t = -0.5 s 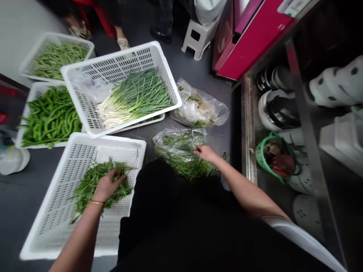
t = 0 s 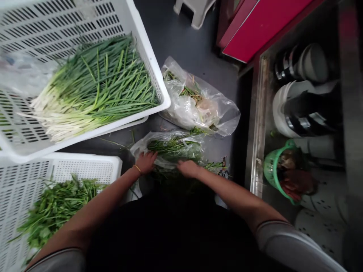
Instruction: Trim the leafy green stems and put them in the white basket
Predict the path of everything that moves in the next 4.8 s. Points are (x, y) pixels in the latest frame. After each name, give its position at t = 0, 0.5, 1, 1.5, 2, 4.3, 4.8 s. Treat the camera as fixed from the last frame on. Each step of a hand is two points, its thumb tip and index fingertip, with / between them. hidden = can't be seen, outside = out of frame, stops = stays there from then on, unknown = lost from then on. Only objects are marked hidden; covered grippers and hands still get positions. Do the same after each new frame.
clear plastic vegetable bag: (169, 149) (172, 160) (168, 156) (165, 157) (167, 157) hidden (178, 152)
large bunch of leafy green stems: (171, 147) (171, 147) (170, 152) (167, 151) (171, 155) outside hidden
left hand: (155, 165)/(158, 154) (156, 185)/(158, 183) (151, 149)/(147, 140) (145, 155)/(146, 144) (150, 155)/(152, 145) unknown
right hand: (182, 170)/(180, 168) (192, 164)/(193, 159) (165, 152)/(163, 148) (177, 154)/(177, 149) (172, 160)/(170, 154) (285, 164)/(267, 142) unknown

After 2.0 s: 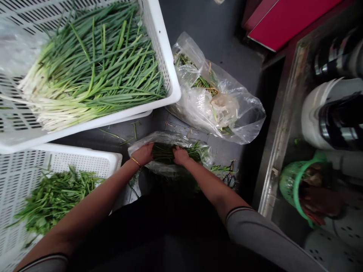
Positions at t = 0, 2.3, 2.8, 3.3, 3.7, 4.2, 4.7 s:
clear plastic vegetable bag: (170, 153) hidden (190, 168) (201, 174) stops
large bunch of leafy green stems: (175, 153) hidden hidden hidden hidden outside (356, 213)
right hand: (175, 160)/(174, 152) outside unknown

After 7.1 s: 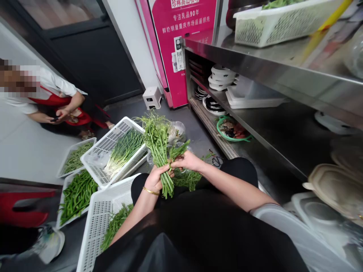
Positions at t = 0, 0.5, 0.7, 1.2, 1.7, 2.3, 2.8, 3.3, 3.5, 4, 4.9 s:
large bunch of leafy green stems: (159, 150) (154, 147) (153, 143) (155, 143) (156, 144) (154, 147) (162, 150) (133, 153) (85, 171) (42, 217) (170, 149)
left hand: (172, 166)/(172, 163) (172, 166)/(169, 163) (174, 164)/(170, 160) (172, 165)/(169, 163) (172, 167)/(169, 164) (169, 167)/(166, 163) (173, 172)/(171, 167) (149, 176)/(145, 173) (120, 194)/(115, 194) (90, 218)/(86, 214) (181, 167)/(175, 162)
right hand: (170, 167)/(171, 164) (192, 161)/(195, 159) (175, 165)/(178, 163) (173, 168)/(174, 168) (171, 167)/(174, 167) (190, 173)/(191, 172) (180, 164)/(180, 165) (201, 164)/(203, 164) (197, 168)/(198, 167) (177, 172)/(178, 174) (207, 137)/(206, 143)

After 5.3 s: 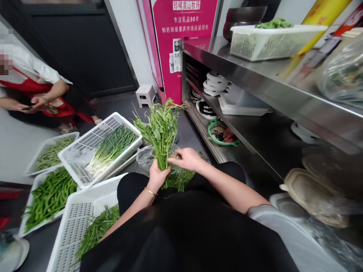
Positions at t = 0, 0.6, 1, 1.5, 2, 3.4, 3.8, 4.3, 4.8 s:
large bunch of leafy green stems: (161, 138) (136, 154) (147, 148) (153, 151) (150, 158) (146, 159) (149, 160) (150, 158) (155, 158)
left hand: (171, 167)/(165, 161) (153, 164)/(149, 162) (165, 166)/(160, 161) (167, 169)/(163, 164) (163, 167)/(161, 166) (157, 184)/(155, 177) (159, 181)/(159, 176) (161, 182)/(160, 176) (166, 182)/(164, 175)
right hand: (172, 162)/(178, 164) (195, 169)/(196, 173) (167, 175)/(174, 177) (166, 172)/(171, 173) (167, 179)/(169, 180) (189, 136)/(186, 133) (173, 148)/(170, 150) (191, 162)/(191, 165) (164, 168)/(165, 169)

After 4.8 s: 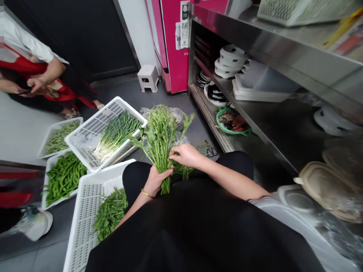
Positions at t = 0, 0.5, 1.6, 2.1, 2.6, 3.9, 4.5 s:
large bunch of leafy green stems: (161, 145) (157, 145) (156, 154) (153, 144) (144, 148) (147, 147) (157, 147)
left hand: (173, 171)/(170, 163) (171, 170)/(168, 165) (169, 168)/(165, 164) (163, 169)/(160, 162) (157, 169)/(154, 163) (160, 179)/(158, 170) (162, 181)/(161, 172)
right hand: (170, 156)/(171, 157) (168, 161)/(169, 156) (171, 171)/(170, 172) (330, 161)/(299, 159) (240, 163)/(234, 165) (187, 129)/(182, 122) (193, 133)/(190, 132)

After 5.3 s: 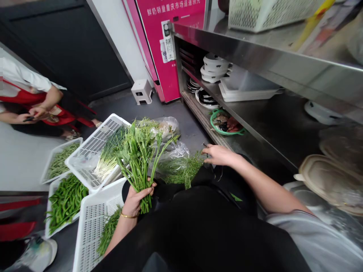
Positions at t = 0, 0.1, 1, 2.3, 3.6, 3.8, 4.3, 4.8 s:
large bunch of leafy green stems: (138, 162) (139, 162) (145, 163) (142, 164) (124, 177) (118, 173) (126, 178) (146, 166)
left hand: (152, 189)/(150, 180) (152, 192)/(151, 182) (152, 188)/(153, 188) (147, 186)/(150, 182) (134, 192)/(135, 187) (129, 188)/(128, 184) (138, 193)/(140, 187) (156, 186)/(155, 182)
right hand: (206, 146)/(205, 149) (196, 142)/(192, 137) (192, 145)/(193, 145) (173, 118)/(175, 121) (165, 150)/(167, 151) (162, 147)/(164, 147) (126, 172)/(137, 172) (160, 160)/(155, 157)

